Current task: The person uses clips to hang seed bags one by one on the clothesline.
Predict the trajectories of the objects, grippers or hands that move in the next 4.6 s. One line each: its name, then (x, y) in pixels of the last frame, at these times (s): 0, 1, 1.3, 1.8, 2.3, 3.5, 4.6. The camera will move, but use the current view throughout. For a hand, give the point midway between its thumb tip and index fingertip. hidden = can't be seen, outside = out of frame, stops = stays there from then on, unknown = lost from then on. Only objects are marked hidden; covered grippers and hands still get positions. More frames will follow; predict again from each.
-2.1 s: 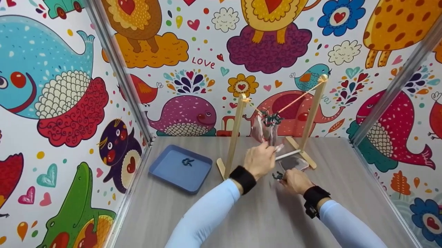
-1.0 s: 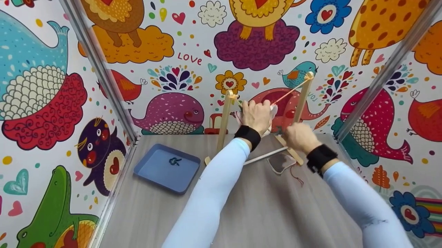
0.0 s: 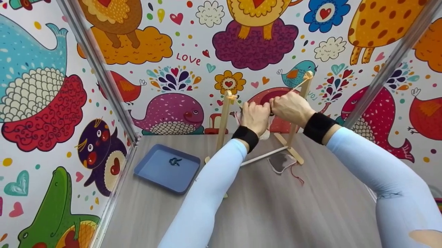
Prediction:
dark green clip: (175, 162) (175, 162) (175, 162) (175, 162) (175, 162) (188, 167) (250, 180)
left hand: (265, 113) (230, 174) (198, 171) (173, 176) (180, 176) (191, 172) (253, 189)
right hand: (278, 109) (276, 144) (276, 155) (277, 168) (276, 172) (265, 180) (251, 188)

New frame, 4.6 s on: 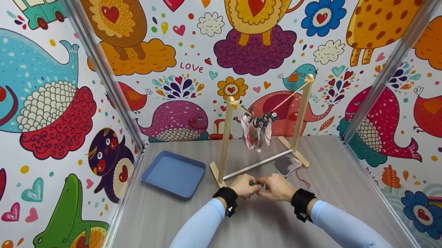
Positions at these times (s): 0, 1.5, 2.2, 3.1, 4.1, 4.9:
dark green clip: (254, 183) (262, 187) (241, 186) (241, 181) (245, 180) (266, 180)
gray seed bag with red string: (287, 165) (287, 165) (286, 163) (273, 171) (250, 185) (251, 182)
left hand: (259, 192) (264, 195) (245, 197) (244, 189) (245, 188) (257, 191)
right hand: (257, 192) (265, 193) (278, 177) (263, 188) (249, 186) (275, 187)

